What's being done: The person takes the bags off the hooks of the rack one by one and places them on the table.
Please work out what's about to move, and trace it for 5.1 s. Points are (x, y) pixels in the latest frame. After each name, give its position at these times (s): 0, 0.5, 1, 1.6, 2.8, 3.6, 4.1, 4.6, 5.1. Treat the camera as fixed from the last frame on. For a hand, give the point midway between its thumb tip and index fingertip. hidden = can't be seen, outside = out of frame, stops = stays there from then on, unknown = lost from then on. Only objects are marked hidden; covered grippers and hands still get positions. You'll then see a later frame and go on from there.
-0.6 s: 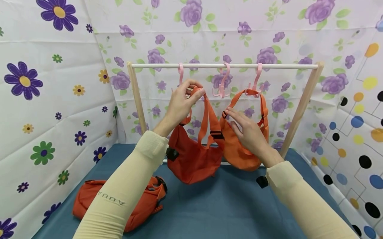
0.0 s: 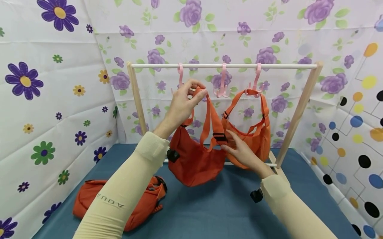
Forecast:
dark orange shoulder bag: (196, 163) (197, 167) (195, 172) (200, 175) (211, 173) (210, 191) (210, 199) (211, 201) (212, 202)
left hand: (204, 90) (197, 95) (173, 114) (172, 137) (175, 150) (176, 164) (176, 173) (175, 175) (177, 176)
right hand: (220, 136) (218, 148) (228, 145) (230, 136) (243, 138) (241, 167) (240, 178) (239, 182) (240, 185)

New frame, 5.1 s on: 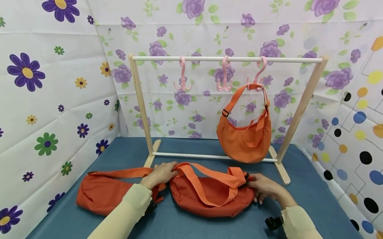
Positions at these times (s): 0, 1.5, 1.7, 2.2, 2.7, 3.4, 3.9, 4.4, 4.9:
left hand: (178, 170) (178, 170) (179, 167) (183, 161) (189, 155) (196, 141) (203, 135) (209, 128) (216, 121)
right hand: (240, 180) (242, 178) (245, 177) (247, 171) (249, 164) (250, 147) (254, 129) (257, 118) (259, 111)

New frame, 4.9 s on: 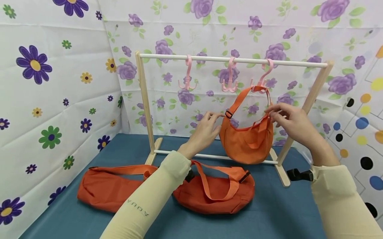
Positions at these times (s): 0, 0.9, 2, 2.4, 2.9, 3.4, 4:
left hand: (220, 121) (235, 113) (241, 102) (242, 100) (244, 98) (245, 95) (245, 94)
right hand: (264, 113) (270, 90) (268, 71) (263, 65) (262, 64) stops

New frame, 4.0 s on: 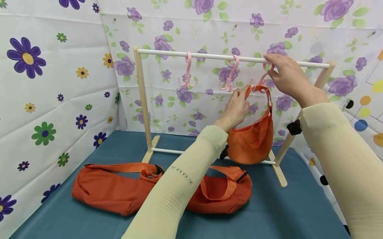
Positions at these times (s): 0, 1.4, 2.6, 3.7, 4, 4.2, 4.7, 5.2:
bright orange crescent bag: (248, 143) (244, 141) (250, 146) (248, 146) (249, 146) (250, 148) (261, 151) (277, 159)
left hand: (245, 93) (261, 86) (267, 88) (267, 87) (268, 87) (269, 88) (264, 92) (257, 108)
right hand: (261, 65) (262, 64) (262, 62) (274, 109) (269, 118) (267, 122) (282, 120) (303, 121)

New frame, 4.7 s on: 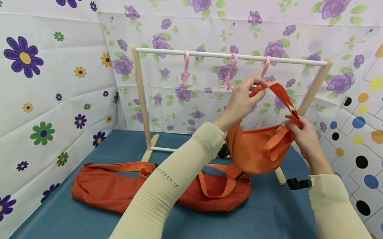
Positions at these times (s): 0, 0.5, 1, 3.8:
bright orange crescent bag: (259, 149) (275, 156) (282, 161) (293, 198)
left hand: (262, 90) (255, 106) (253, 120) (254, 164)
right hand: (280, 118) (301, 119) (308, 118) (314, 165)

